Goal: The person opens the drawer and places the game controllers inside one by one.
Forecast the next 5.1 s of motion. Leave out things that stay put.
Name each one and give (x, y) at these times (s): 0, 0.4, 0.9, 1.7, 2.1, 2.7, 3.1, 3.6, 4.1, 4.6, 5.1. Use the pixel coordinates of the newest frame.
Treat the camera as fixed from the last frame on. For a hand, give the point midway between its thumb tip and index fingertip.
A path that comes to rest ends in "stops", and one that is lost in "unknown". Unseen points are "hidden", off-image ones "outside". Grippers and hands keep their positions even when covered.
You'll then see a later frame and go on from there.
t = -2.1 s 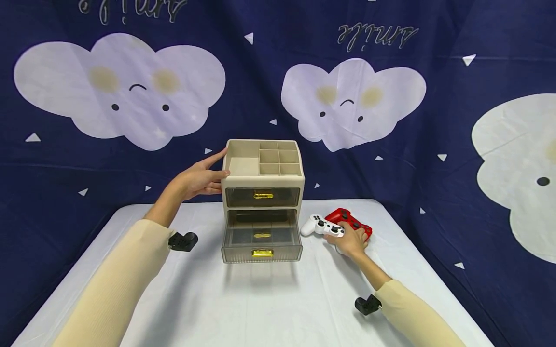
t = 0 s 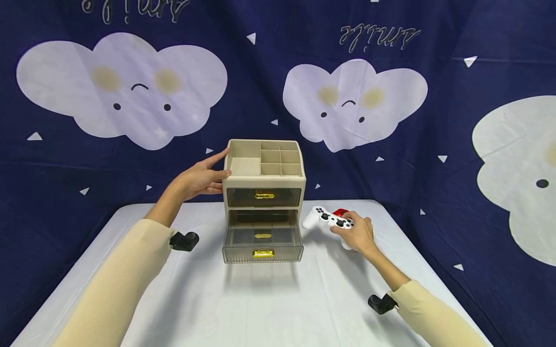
white game controller: (329, 220) (329, 212) (330, 211) (320, 214) (298, 218) (272, 222) (270, 226) (266, 227) stops
right hand: (338, 224) (339, 215) (339, 212) (328, 216) (306, 218) (280, 219) (276, 221) (271, 224) (269, 226) (270, 230) (270, 232)

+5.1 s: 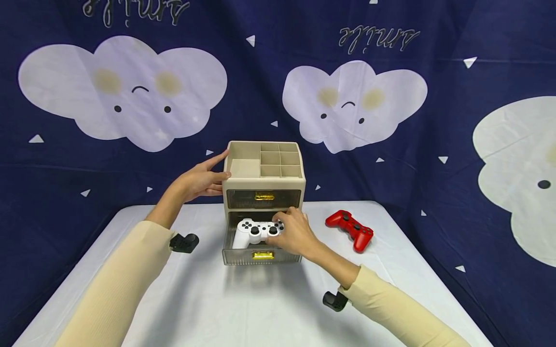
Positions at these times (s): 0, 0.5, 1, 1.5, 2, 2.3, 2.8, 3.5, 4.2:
translucent drawer with gold handle: (262, 248) (262, 248) (262, 248) (263, 248) (263, 243) (264, 238) (264, 231) (263, 223) (263, 219)
right hand: (270, 233) (270, 231) (287, 232) (295, 239) (294, 233) (296, 226) (295, 217) stops

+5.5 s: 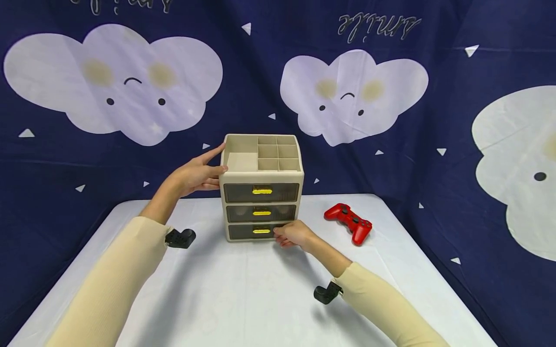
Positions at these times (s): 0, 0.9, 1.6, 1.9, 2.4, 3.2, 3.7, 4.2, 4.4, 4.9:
translucent drawer with gold handle: (261, 231) (260, 234) (260, 248) (260, 253) stops
right hand: (275, 235) (266, 238) (267, 256) (268, 263) (269, 270) (284, 251) (308, 211) (340, 200) (350, 202) (366, 212)

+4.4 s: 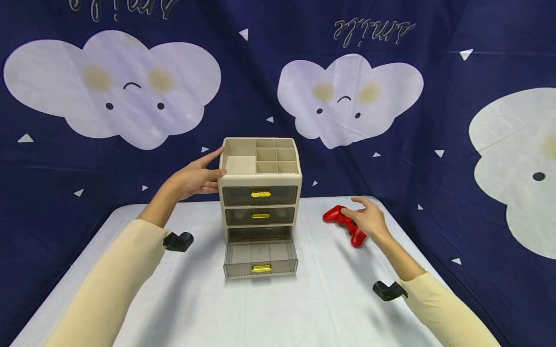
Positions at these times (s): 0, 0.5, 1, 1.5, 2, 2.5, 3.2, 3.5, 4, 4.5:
red game controller: (346, 223) (346, 223) (346, 223) (347, 221) (346, 221) (345, 221) (345, 217) (341, 215) (333, 215) (321, 223)
right hand: (349, 205) (365, 215) (364, 219) (359, 220) (357, 224) (355, 225) (356, 223) (352, 219) (344, 219) (332, 226)

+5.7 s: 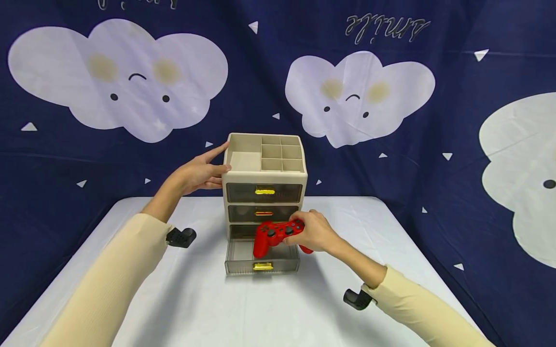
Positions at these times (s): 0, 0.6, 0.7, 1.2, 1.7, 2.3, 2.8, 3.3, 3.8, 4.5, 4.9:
red game controller: (281, 233) (271, 236) (269, 237) (264, 240) (263, 240) (261, 242) (260, 242) (263, 238) stops
right hand: (288, 234) (277, 237) (276, 238) (270, 239) (269, 243) (267, 247) (268, 246) (279, 239) (297, 253) (293, 253) (294, 244)

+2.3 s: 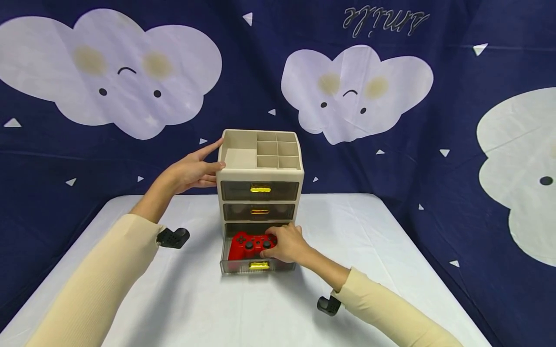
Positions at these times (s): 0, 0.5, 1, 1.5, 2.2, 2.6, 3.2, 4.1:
translucent drawer with gold handle: (258, 258) (258, 258) (258, 258) (258, 258) (259, 258) (259, 251) (259, 240) (259, 233)
right hand: (263, 246) (264, 245) (276, 238) (294, 252) (290, 252) (291, 242) (290, 230) (289, 227)

